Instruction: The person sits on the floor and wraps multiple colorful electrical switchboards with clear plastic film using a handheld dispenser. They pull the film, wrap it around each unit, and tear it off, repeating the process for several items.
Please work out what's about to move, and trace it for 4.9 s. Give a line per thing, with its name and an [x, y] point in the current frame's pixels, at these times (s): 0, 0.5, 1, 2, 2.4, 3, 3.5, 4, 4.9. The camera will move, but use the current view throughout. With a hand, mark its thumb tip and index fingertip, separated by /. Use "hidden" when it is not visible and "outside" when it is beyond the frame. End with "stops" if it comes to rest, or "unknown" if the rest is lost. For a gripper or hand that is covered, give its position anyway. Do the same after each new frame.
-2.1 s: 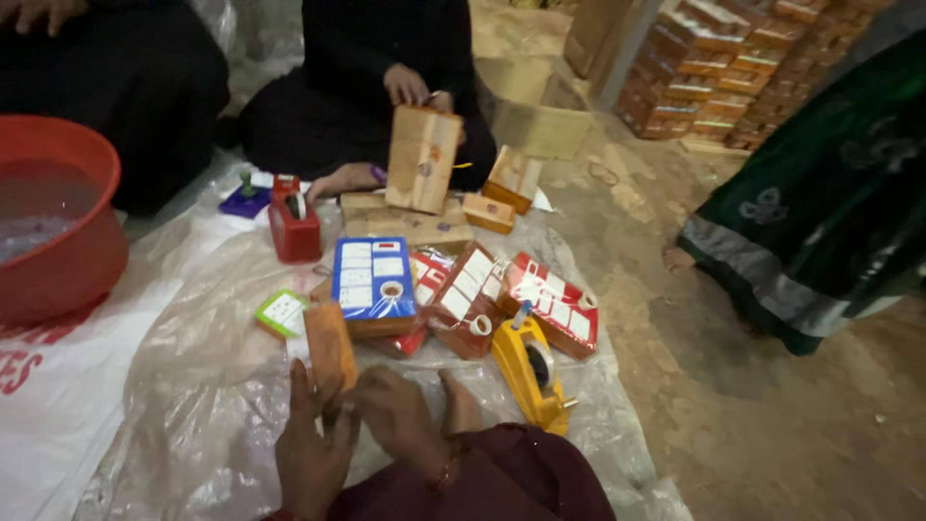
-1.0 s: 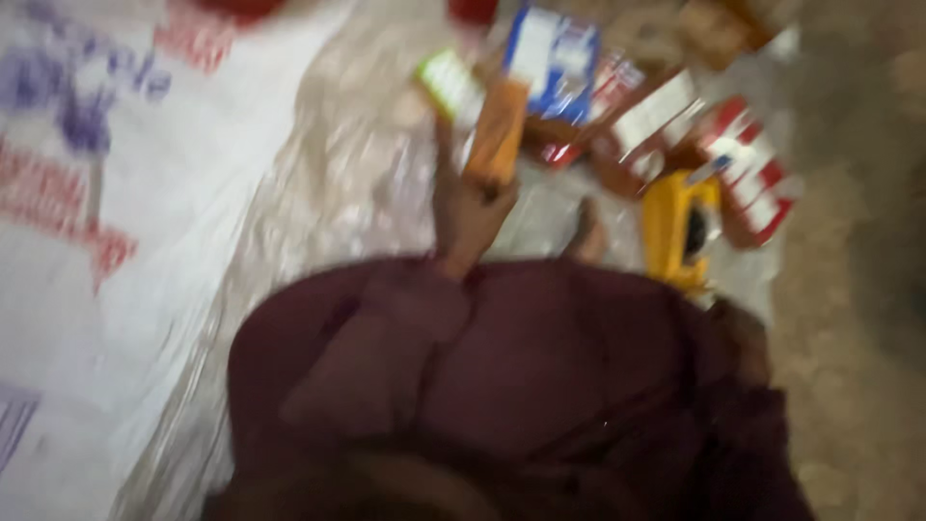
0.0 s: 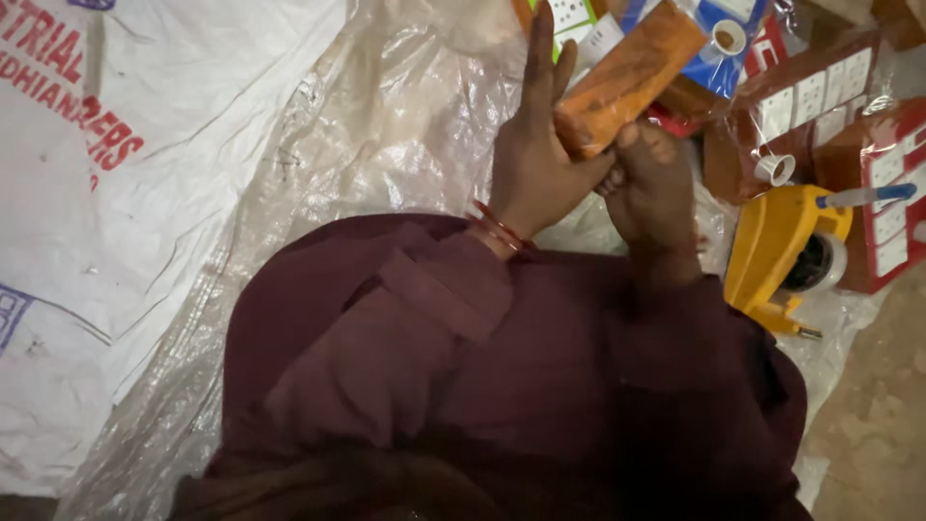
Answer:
purple-faced wooden switchboard: [622, 81] [631, 50] [643, 112] [605, 83] [611, 63] [615, 54] [619, 156] [619, 122] [644, 128]
left hand: [616, 148]/[539, 9] [618, 130]/[624, 42] [643, 150]/[669, 82] [602, 108]/[531, 16] [618, 98]/outside [613, 63]/outside [582, 149]/[642, 29] [623, 150]/[651, 85] [636, 162]/outside
right hand: [632, 125]/[608, 142] [627, 159]/[620, 164] [789, 289]/[782, 290] [745, 279]/[724, 230] [635, 126]/[685, 79] [528, 176]/[558, 130] [615, 207]/[668, 121] [638, 202]/[636, 180] [882, 267]/[885, 271]

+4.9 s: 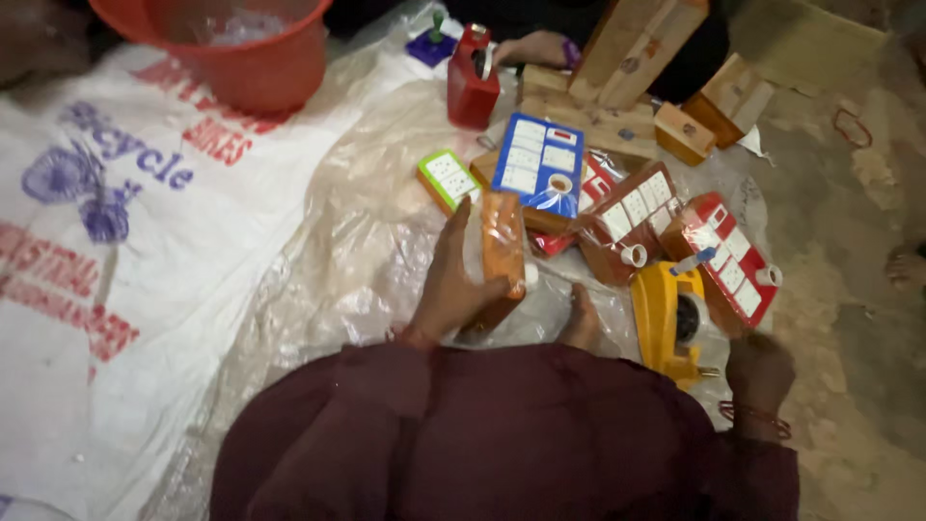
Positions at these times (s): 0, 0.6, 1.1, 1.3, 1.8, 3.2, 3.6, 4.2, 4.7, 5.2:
purple-faced wooden switchboard: [501, 258] [486, 244] [476, 234] [489, 237] [494, 228] [448, 269] [489, 313] [485, 284] [483, 314] [507, 268]
left hand: [505, 279]/[463, 195] [483, 261]/[431, 205] [479, 247]/[426, 197] [495, 250]/[428, 197] [488, 255]/[423, 210] [408, 249]/[359, 229] [472, 350]/[459, 277] [463, 290]/[414, 262] [433, 302]/[413, 319] [410, 301]/[421, 324]
right hand: [737, 328]/[744, 331] [588, 304]/[588, 294] [643, 326]/[638, 316] [554, 319]/[549, 307] [506, 240]/[537, 204] [504, 293]/[519, 245] [698, 365]/[711, 333] [695, 408]/[701, 395] [649, 363]/[660, 361] [542, 282]/[537, 285]

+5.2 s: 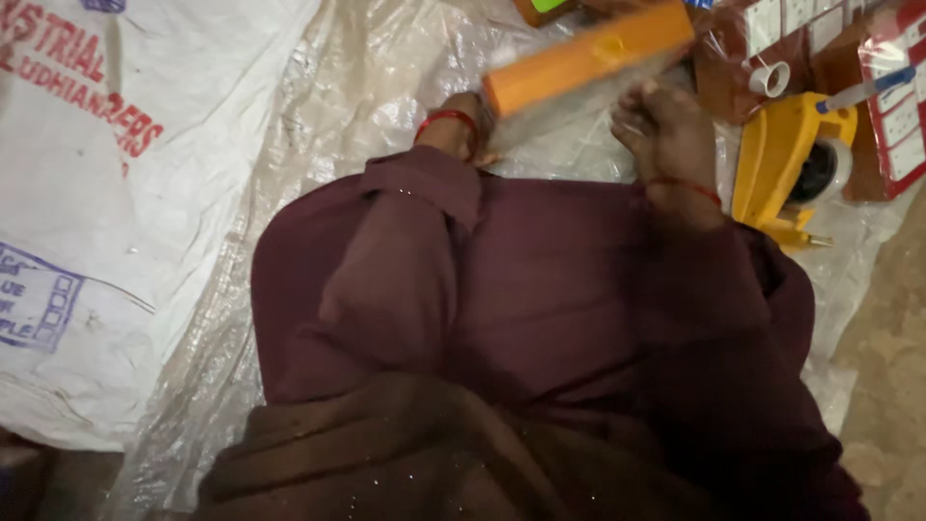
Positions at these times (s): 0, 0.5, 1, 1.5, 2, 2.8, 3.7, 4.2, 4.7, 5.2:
purple-faced wooden switchboard: [586, 69] [589, 72] [597, 61] [572, 52] [517, 82] [520, 82] [545, 68] [497, 57] [490, 54] [545, 101]
left hand: [457, 106]/[467, 137] [555, 73]/[508, 0] [565, 107]/outside [533, 112]/outside [492, 139]/[485, 35] [540, 106]/[540, 1] [544, 84]/outside [513, 73]/outside [513, 67]/outside [481, 21]/outside
right hand: [650, 86]/[641, 90] [591, 71]/[583, 78] [576, 74]/[582, 112] [571, 111]/[581, 126] [810, 190]/[806, 199] [671, 139]/[658, 141] [559, 68]/[568, 104] [546, 99]/[562, 109] [577, 84]/[580, 71] [584, 69]/[587, 60]

